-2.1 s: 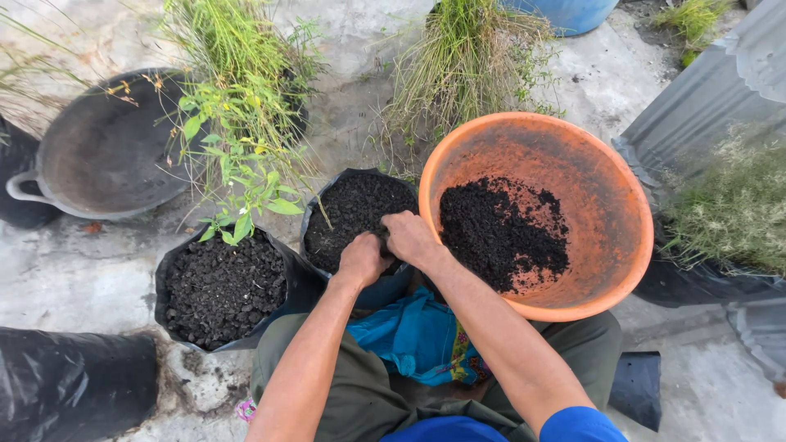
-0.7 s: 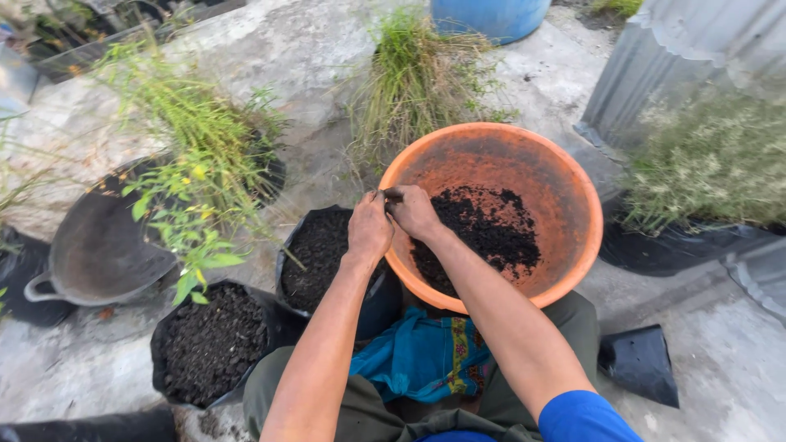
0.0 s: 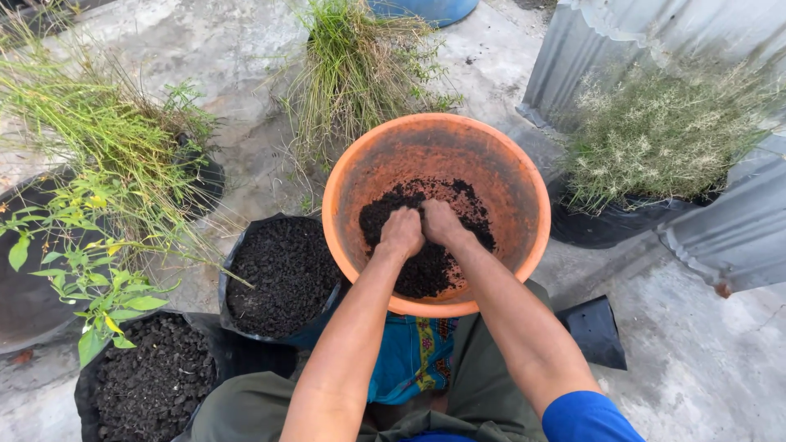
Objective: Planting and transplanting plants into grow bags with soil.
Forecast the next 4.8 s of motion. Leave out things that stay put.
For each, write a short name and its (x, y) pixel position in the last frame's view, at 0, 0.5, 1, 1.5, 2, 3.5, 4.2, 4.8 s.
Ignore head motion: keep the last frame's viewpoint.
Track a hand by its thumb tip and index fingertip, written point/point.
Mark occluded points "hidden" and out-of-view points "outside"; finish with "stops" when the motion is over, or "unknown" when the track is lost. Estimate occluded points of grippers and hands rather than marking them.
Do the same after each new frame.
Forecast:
handful of dark soil: hidden (413, 263) (415, 247) (408, 223) (389, 185) (278, 250) (265, 245) (291, 235)
left hand: (412, 232)/(413, 222) (417, 288)/(396, 239) (408, 258)/(405, 259) (402, 235)/(397, 215) (384, 201)/(393, 198) (272, 259)/(271, 256) (266, 263)/(263, 255) (286, 243)/(285, 241)
right hand: (424, 217)/(424, 214) (413, 261)/(422, 268) (409, 233)/(412, 244) (407, 217)/(414, 228) (388, 176)/(394, 193) (283, 241)/(288, 236) (261, 234)/(263, 226) (297, 223)/(301, 218)

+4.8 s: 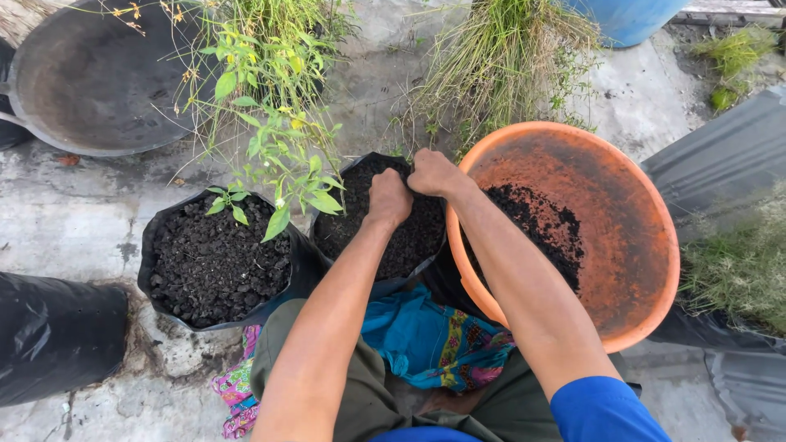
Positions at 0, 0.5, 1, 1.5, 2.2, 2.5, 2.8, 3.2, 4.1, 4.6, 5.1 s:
handful of dark soil: (407, 184) (401, 211) (409, 196) (404, 200) (386, 205) (388, 210) (395, 203) (400, 205) (402, 205) (413, 214) hidden
left hand: (401, 191)/(399, 187) (388, 227)/(384, 223) (403, 209)/(403, 208) (408, 209)/(388, 205) (375, 222)/(369, 219) (376, 234)/(383, 226) (382, 219)/(382, 210) (388, 226)/(381, 211) (386, 216)/(382, 220) (413, 227)/(410, 230) (429, 243)/(431, 236)
right hand: (417, 176)/(420, 173) (417, 212)/(408, 205) (421, 193)/(413, 189) (407, 195)/(411, 188) (400, 202)/(390, 197) (408, 200)/(390, 193) (407, 200)/(400, 194) (416, 200)/(406, 190) (416, 196)/(411, 190) (427, 200)/(419, 193) (444, 178)/(442, 175)

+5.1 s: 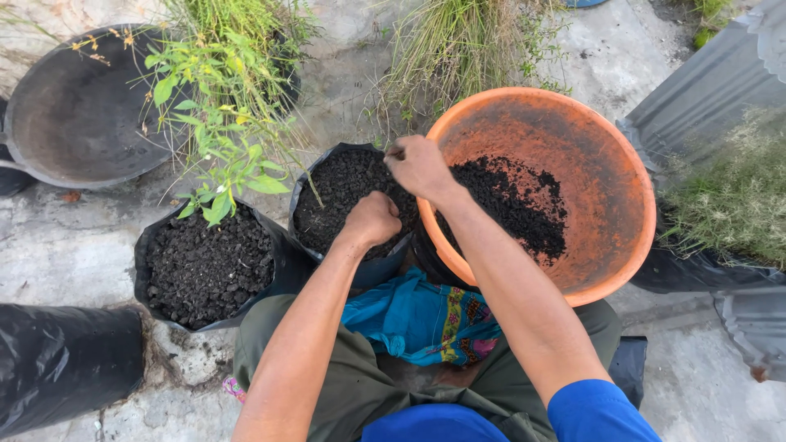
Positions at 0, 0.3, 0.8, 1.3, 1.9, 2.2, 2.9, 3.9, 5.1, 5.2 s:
handful of dark soil: hidden hidden hidden (485, 226) (495, 194) (495, 182) (441, 110) (351, 157) (370, 163) (365, 167)
left hand: (391, 226)/(393, 218) (440, 187)/(436, 178) (498, 192)/(493, 187) (477, 244)/(478, 199) (491, 181)/(491, 195) (487, 185)/(496, 185) (434, 115)/(445, 112) (353, 160)/(355, 157) (369, 174)/(363, 170) (363, 180)/(359, 172)
right hand: (390, 159)/(390, 156) (471, 159)/(472, 157) (495, 201)/(503, 202) (480, 213)/(505, 213) (487, 189)/(489, 187) (492, 173)/(493, 188) (440, 99)/(445, 108) (358, 156)/(358, 164) (381, 163)/(381, 157) (374, 168)/(371, 161)

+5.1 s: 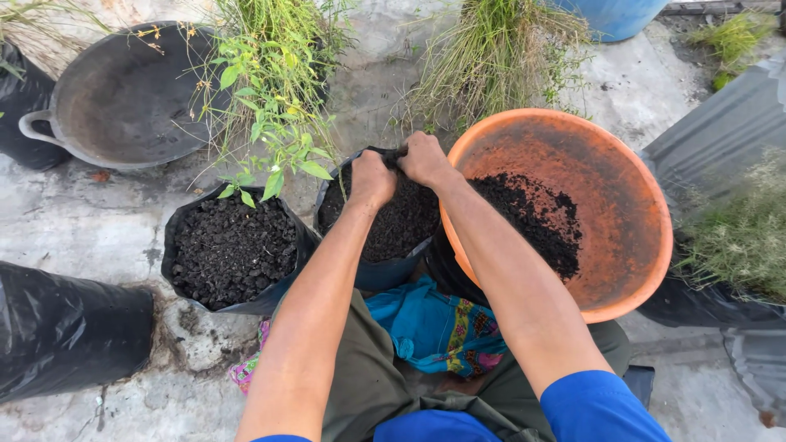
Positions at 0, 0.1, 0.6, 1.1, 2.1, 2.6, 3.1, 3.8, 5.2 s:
handful of dark soil: (393, 158) (388, 162) (401, 187) (374, 215) (392, 172) (388, 191) (383, 201) hidden hidden
left hand: (391, 169)/(385, 164) (385, 173)/(381, 166) (399, 204)/(399, 201) (372, 239)/(364, 229) (389, 185)/(377, 181) (375, 201)/(377, 194) (367, 206)/(366, 202) (412, 207)/(386, 188) (429, 204)/(423, 176)
right hand: (403, 160)/(403, 154) (396, 163)/(393, 157) (409, 185)/(407, 182) (391, 219)/(379, 214) (395, 172)/(395, 165) (392, 195)/(391, 188) (397, 205)/(385, 199) (423, 184)/(417, 179) (421, 153)/(419, 148)

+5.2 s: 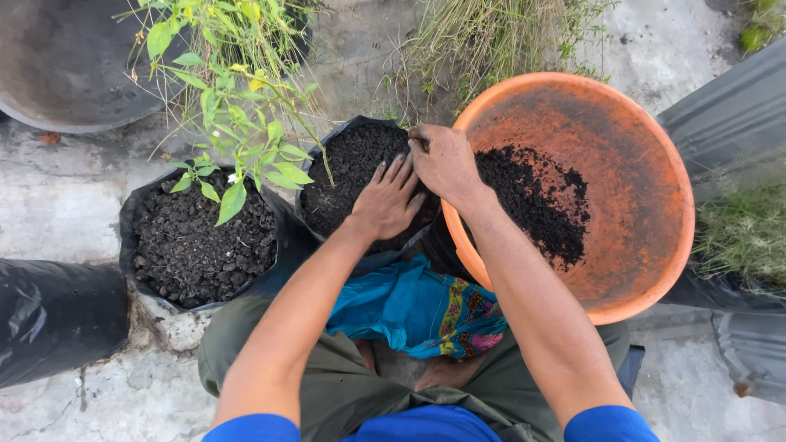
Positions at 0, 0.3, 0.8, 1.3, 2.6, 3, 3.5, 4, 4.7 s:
left hand: (422, 197)/(417, 163) (403, 151)/(385, 123) (425, 216)/(422, 176) (357, 220)/(352, 179) (352, 224)/(314, 193) (360, 213)/(331, 170) (371, 220)/(322, 176) (383, 212)/(376, 173) (400, 227)/(403, 196)
right hand: (415, 142)/(413, 134) (417, 143)/(417, 138) (410, 166)/(406, 158) (349, 196)/(378, 164) (334, 182)/(328, 168) (344, 174)/(331, 154) (349, 163)/(364, 124) (385, 173)/(406, 143) (379, 159)/(391, 126)

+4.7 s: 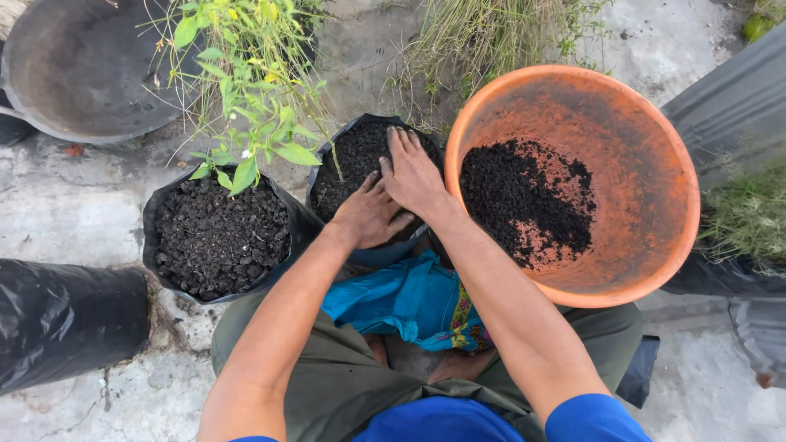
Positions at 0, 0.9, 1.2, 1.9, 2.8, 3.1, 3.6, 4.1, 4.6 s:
handful of dark soil: hidden hidden hidden hidden (493, 216) (498, 241) (515, 208) (527, 204) (524, 193)
left hand: (409, 221)/(410, 193) (393, 153)/(391, 111) (478, 125)/(490, 78) (520, 184)/(538, 150) (489, 229)/(488, 176) (487, 253)/(481, 236) (516, 222)/(501, 220) (525, 222)/(525, 204) (527, 198)/(515, 184)
right hand: (386, 157)/(397, 126) (404, 171)/(407, 125) (480, 142)/(501, 84) (537, 183)/(557, 148) (493, 215)/(499, 202) (491, 248)/(497, 239) (520, 198)/(509, 214) (526, 188)/(518, 197) (527, 187)/(519, 194)

